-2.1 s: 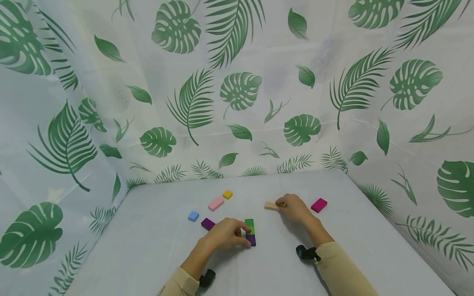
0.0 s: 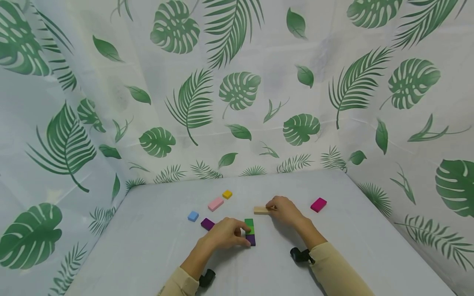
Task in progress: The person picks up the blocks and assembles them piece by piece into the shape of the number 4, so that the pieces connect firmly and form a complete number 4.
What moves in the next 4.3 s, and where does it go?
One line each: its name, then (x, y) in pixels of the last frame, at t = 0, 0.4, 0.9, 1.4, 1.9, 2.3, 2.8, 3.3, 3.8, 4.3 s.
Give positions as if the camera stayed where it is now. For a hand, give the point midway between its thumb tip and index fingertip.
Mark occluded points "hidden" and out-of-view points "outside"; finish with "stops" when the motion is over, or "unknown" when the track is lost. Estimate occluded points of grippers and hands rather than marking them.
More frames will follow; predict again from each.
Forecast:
tan wooden rectangular block: (261, 210) (259, 212) (257, 212) (255, 214) (252, 214) stops
right hand: (275, 209) (273, 210) (270, 211) (267, 213) (266, 214) stops

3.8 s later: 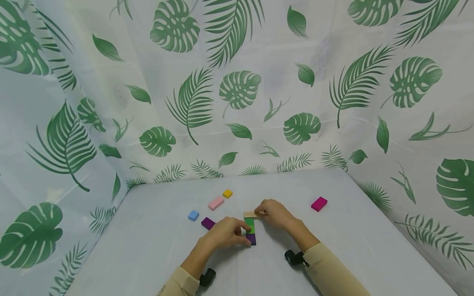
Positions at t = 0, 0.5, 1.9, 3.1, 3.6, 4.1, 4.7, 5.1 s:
right hand: (264, 213) (264, 214) (264, 214) (259, 224) (259, 226) stops

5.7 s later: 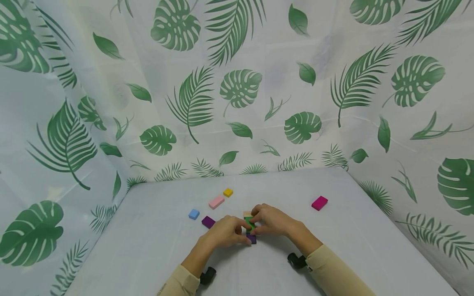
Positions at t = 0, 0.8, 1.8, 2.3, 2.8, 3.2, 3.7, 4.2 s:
left hand: (260, 236) (240, 214) (224, 212) (224, 213) (223, 218) (223, 219) (221, 221) (221, 223)

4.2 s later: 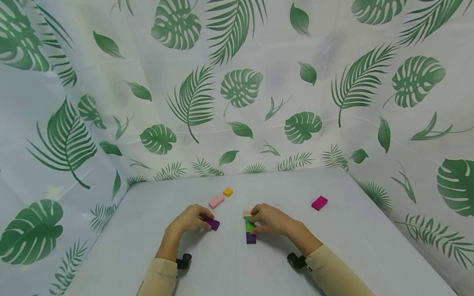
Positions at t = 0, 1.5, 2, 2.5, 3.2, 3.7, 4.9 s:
long purple rectangular block: (212, 224) (214, 223) (218, 221) (224, 218) (228, 215) (232, 214) (235, 215)
left hand: (221, 223) (223, 222) (227, 220) (232, 217) (237, 214) (240, 212) (243, 213)

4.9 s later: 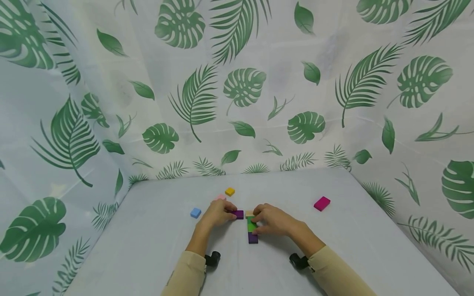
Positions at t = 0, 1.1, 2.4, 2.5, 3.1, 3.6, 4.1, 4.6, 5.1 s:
left hand: (245, 212) (247, 213) (230, 201) (226, 200) (218, 201) (216, 203) (211, 204) (207, 208) (205, 210)

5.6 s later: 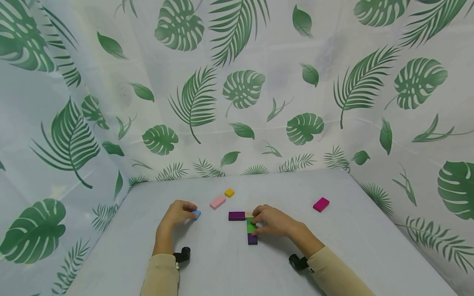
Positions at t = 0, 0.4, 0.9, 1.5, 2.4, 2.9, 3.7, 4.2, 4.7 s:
small light blue block: (196, 214) (196, 214) (198, 214) (202, 214) (206, 214) (208, 214) (211, 214) (213, 214) (216, 214)
left hand: (204, 211) (205, 212) (206, 211) (210, 212) (215, 212) (217, 211) (220, 211) (223, 211) (225, 211)

